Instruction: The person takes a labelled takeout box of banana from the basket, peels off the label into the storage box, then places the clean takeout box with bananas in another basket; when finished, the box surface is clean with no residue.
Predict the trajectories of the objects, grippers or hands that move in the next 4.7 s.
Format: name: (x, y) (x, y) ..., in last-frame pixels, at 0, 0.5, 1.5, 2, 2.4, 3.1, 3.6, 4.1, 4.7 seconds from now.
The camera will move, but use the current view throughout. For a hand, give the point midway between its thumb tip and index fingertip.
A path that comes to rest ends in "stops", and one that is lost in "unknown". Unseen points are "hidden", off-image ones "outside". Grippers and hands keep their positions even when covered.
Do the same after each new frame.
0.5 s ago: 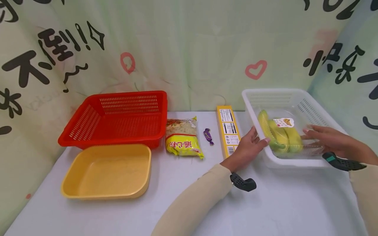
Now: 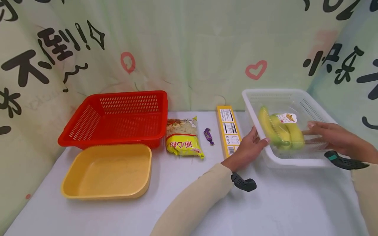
clear plastic takeout box of bananas: (286, 130) (285, 123) (282, 109) (265, 116) (252, 123) (239, 132) (234, 137) (225, 148) (215, 160)
white banana sticker label: (287, 119) (287, 112) (288, 98) (269, 105) (256, 112) (243, 122) (235, 128) (225, 139) (217, 153)
left hand: (268, 129) (269, 129) (235, 106) (220, 95) (218, 94) (215, 111) (206, 114) (198, 126) (187, 144)

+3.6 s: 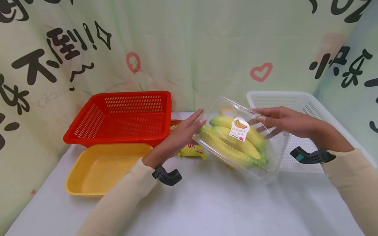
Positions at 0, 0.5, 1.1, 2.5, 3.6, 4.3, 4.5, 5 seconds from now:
clear plastic takeout box of bananas: (237, 139) (228, 150) (218, 161) (209, 184) stops
white banana sticker label: (239, 129) (228, 141) (220, 154) (209, 179) stops
left hand: (209, 115) (201, 127) (190, 144) (182, 165) (181, 166) unknown
right hand: (256, 117) (246, 125) (235, 134) (217, 153) (214, 144) (210, 160) (208, 163) (207, 166)

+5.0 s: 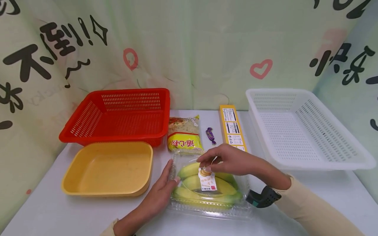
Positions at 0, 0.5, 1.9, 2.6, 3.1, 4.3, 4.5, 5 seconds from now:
white banana sticker label: (208, 179) (208, 180) (209, 180) (213, 172) (205, 169) (163, 161) (157, 161) (144, 154)
left hand: (181, 165) (182, 165) (181, 166) (181, 166) (176, 160) (114, 146) (100, 147) (85, 156)
right hand: (207, 165) (207, 167) (212, 167) (217, 161) (210, 158) (168, 152) (162, 152) (149, 147)

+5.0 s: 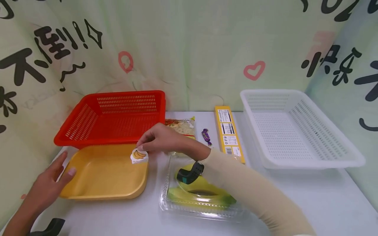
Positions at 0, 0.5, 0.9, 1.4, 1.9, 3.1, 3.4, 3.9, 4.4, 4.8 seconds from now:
white banana sticker label: (139, 156) (138, 156) (136, 157) (133, 156) (132, 166) (137, 174) stops
left hand: (80, 158) (85, 171) (87, 173) (87, 172) (86, 172) (86, 173) (85, 169) (107, 162) (135, 163) (160, 171)
right hand: (145, 149) (144, 149) (141, 150) (139, 151) (139, 159) (164, 153) (171, 151) (188, 152) (211, 155) (228, 152)

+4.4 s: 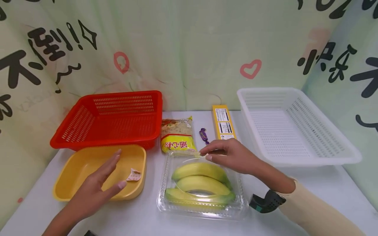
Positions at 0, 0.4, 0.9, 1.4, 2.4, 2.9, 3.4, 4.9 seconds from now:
clear plastic takeout box of bananas: (201, 185) (201, 185) (201, 185) (202, 185) (199, 179) (191, 165) (181, 152) (143, 116)
left hand: (132, 164) (158, 172) (170, 183) (173, 184) (173, 178) (165, 165) (155, 152) (120, 118)
right hand: (208, 155) (226, 151) (238, 162) (245, 176) (241, 174) (234, 162) (225, 148) (184, 110)

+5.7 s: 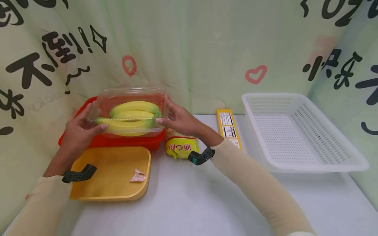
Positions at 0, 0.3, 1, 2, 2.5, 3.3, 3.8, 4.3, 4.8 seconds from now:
clear plastic takeout box of bananas: (130, 113) (130, 114) (127, 118) (127, 120) (127, 121) (127, 122) (128, 124) stops
left hand: (107, 113) (107, 113) (106, 119) (106, 122) (110, 123) (113, 124) (115, 127) (118, 123) (130, 122)
right hand: (166, 107) (165, 109) (158, 118) (156, 120) (157, 121) (157, 121) (158, 124) (161, 121) (172, 115)

